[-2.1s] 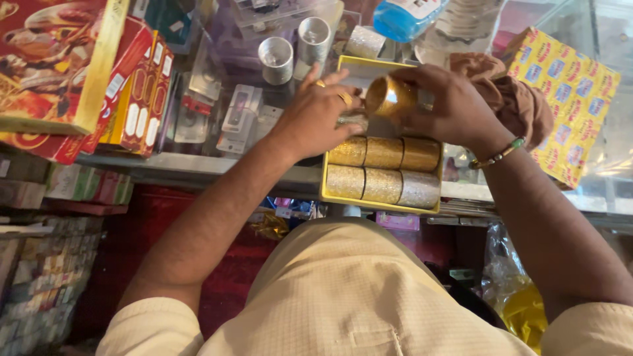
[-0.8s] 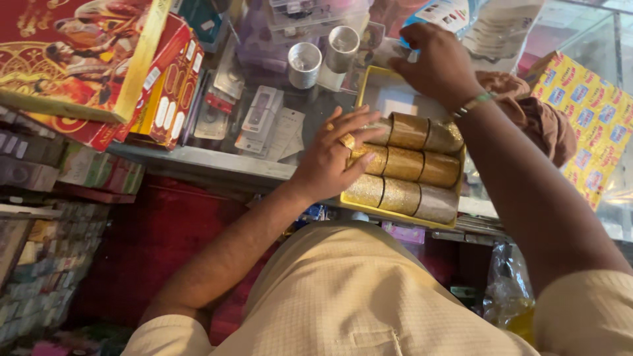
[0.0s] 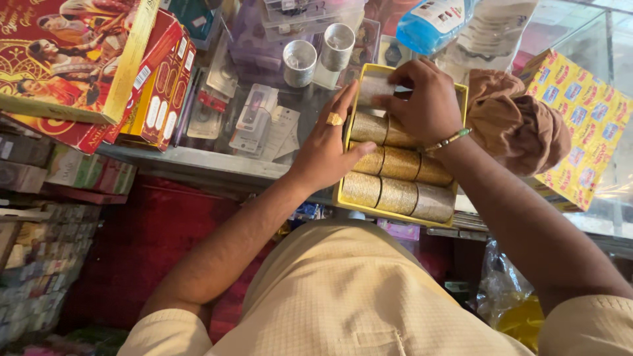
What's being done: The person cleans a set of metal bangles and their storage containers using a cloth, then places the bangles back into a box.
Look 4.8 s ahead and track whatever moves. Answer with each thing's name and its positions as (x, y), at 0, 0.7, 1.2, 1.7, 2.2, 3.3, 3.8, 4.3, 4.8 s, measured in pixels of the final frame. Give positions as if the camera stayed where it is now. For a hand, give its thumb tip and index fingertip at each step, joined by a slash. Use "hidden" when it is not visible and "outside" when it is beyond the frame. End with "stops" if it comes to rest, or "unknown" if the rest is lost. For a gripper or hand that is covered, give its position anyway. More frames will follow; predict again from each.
silver bangle stack: (376, 91) (371, 102) (368, 105) (372, 97) (376, 100) (382, 101) stops
silver bangle stack: (337, 45) (337, 45) (332, 52) (424, 84) (408, 98) (412, 103) stops
silver bangle stack: (300, 62) (300, 62) (300, 62) (300, 62) (300, 62) (468, 87) (446, 105) stops
yellow patterned box lid: (574, 127) (574, 127) (574, 127) (574, 127) (574, 127) (574, 127) (574, 127) (574, 127) (584, 138)
left hand: (372, 146)/(353, 83) (366, 144)/(376, 97) (364, 140)/(376, 116) (364, 137)/(376, 116) (367, 138)/(376, 120) (373, 140)/(383, 117) (374, 144)/(385, 123) (383, 152)/(387, 108) (525, 217)/(535, 188)
right hand: (376, 100)/(394, 83) (384, 101)/(384, 89) (329, 63)/(330, 17) (432, 97)/(448, 70) (413, 104)/(415, 86) (468, 107)/(479, 67) (446, 119)/(460, 85) (509, 127)/(560, 90) (575, 183)/(601, 184)

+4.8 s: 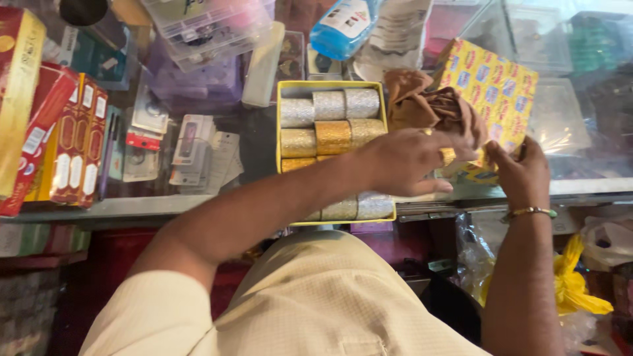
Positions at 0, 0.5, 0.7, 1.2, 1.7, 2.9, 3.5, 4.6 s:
yellow cardboard bangle box: (334, 150) (334, 150) (334, 150) (334, 150) (326, 160) (110, 177) (114, 172) (114, 172)
yellow patterned box lid: (487, 104) (497, 116) (522, 130) (393, 116) (324, 150) (96, 169) (113, 166) (113, 166)
brown cloth: (433, 107) (424, 93) (437, 95) (425, 99) (425, 99) (425, 99) (406, 103) (371, 138)
left hand: (444, 189)/(447, 160) (461, 137)/(420, 119) (470, 120)/(428, 111) (346, 130)/(350, 98) (286, 143)/(258, 126) (53, 248)/(93, 210) (159, 259)/(187, 250) outside
right hand: (491, 145)/(513, 141) (510, 163)/(509, 163) (564, 174)/(560, 162) (446, 197)/(444, 161) (370, 187)/(381, 163) (186, 178)/(197, 138) (400, 93)/(414, 68) (379, 123)/(375, 115)

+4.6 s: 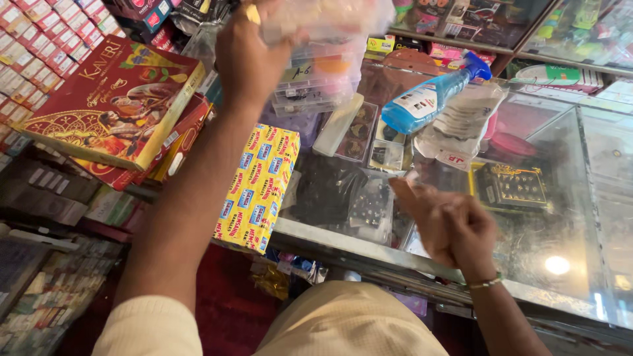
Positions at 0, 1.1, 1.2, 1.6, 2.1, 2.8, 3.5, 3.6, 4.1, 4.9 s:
brown cloth: (435, 216) (400, 172) (420, 152) (430, 141) (433, 147) (404, 133) (459, 110) (444, 117) (375, 150) (341, 269)
clear plastic case with orange bangles: (326, 18) (375, 211) (382, 209) (371, 209) (363, 215) (350, 197) (353, 186) (362, 197) (310, 183) (315, 168)
left hand: (309, 38)/(277, 3) (359, 253)/(357, 220) (362, 257)/(360, 222) (352, 257)/(349, 220) (347, 260)/(343, 229) (333, 232)/(332, 204) (306, 212)/(308, 200) (305, 201)/(310, 200) (332, 216)/(343, 218) (329, 222)/(340, 220)
right hand: (448, 205)/(446, 197) (382, 190)/(384, 160) (412, 155)/(422, 129) (399, 158)/(415, 120) (412, 173)/(420, 143) (386, 168)/(400, 128) (434, 173)/(401, 155) (395, 218)/(370, 199) (359, 196)/(362, 168) (336, 273)/(333, 246)

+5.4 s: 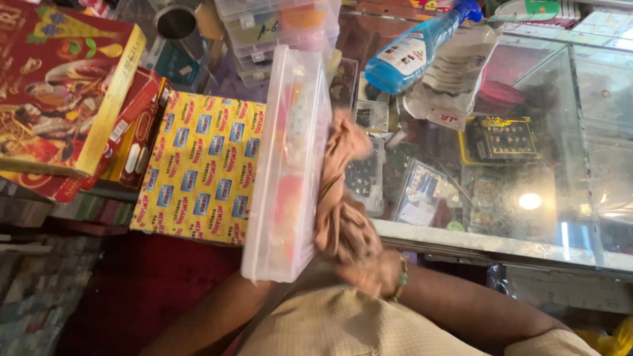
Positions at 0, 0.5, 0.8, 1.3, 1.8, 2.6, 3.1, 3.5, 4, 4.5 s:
brown cloth: (344, 198) (397, 138) (432, 99) (525, 111) (346, 168) (326, 156) (357, 135) (483, 141) (408, 131) (379, 138)
clear plastic case with orange bangles: (287, 163) (335, 187) (387, 219) (367, 193) (373, 234) (362, 140) (388, 153) (334, 141) (338, 149) (328, 151)
left hand: (314, 199)/(325, 191) (305, 196)/(309, 185) (312, 193)/(299, 168) (314, 216)/(312, 192) (341, 212)/(332, 190) (295, 166)/(299, 153) (318, 174)/(317, 168) (285, 157)/(289, 134) (301, 180)/(292, 144) (303, 189)/(285, 153)
right hand: (328, 236)/(323, 203) (342, 219)/(340, 193) (381, 199)/(381, 176) (464, 150)/(470, 128) (332, 189)/(331, 136) (365, 216)/(354, 197) (351, 192)/(351, 165) (506, 137)/(497, 114) (373, 135)/(376, 97) (391, 88)/(392, 76)

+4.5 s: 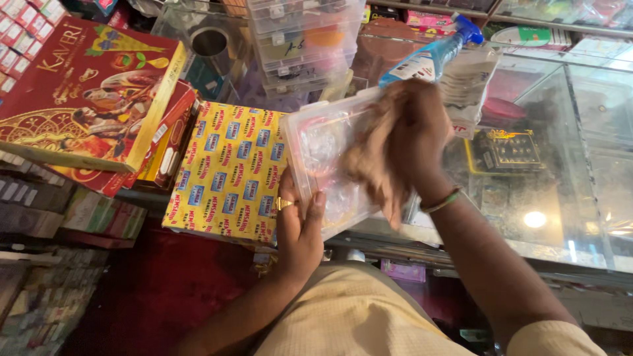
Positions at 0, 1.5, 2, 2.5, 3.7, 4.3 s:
brown cloth: (388, 148) (391, 168) (400, 129) (363, 117) (346, 155) (386, 83)
clear plastic case with orange bangles: (341, 160) (313, 155) (347, 179) (321, 186) (233, 161) (223, 161)
left hand: (318, 196)/(301, 162) (337, 192)/(363, 202) (363, 230)/(372, 242) (341, 237)/(366, 248) (254, 162)/(222, 125) (253, 27)/(253, 17)
right hand: (399, 103)/(400, 92) (404, 133)/(407, 108) (386, 124)/(410, 76) (366, 160)/(366, 103) (348, 121)/(345, 111) (384, 36)/(389, 24)

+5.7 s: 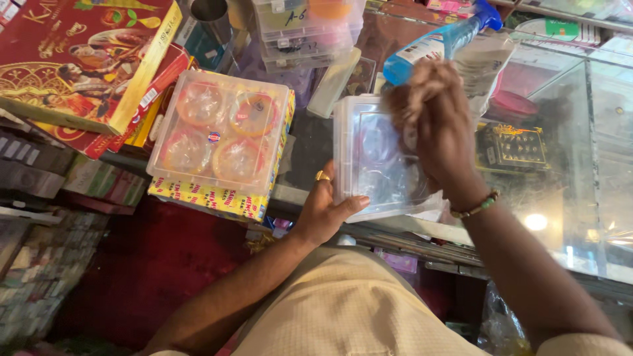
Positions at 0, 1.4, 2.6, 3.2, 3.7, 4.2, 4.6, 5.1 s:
brown cloth: (420, 97) (411, 137) (432, 181) (430, 168) (441, 122) (461, 143) (543, 117) (459, 177)
clear plastic case with red bangles: (384, 156) (385, 159) (394, 157) (401, 171) (397, 171) (400, 179) (411, 156) (364, 137)
left hand: (365, 199)/(359, 165) (358, 185)/(360, 167) (359, 169)/(344, 136) (375, 198)/(352, 148) (371, 218)/(351, 158) (376, 219)/(374, 174) (366, 207)/(357, 160) (319, 181)/(287, 126)
right hand: (417, 113)/(420, 84) (415, 133)/(411, 106) (423, 199)/(412, 172) (420, 171)/(437, 138) (448, 97)/(446, 76) (447, 130)/(431, 110) (515, 111)/(516, 87) (456, 173)/(448, 156)

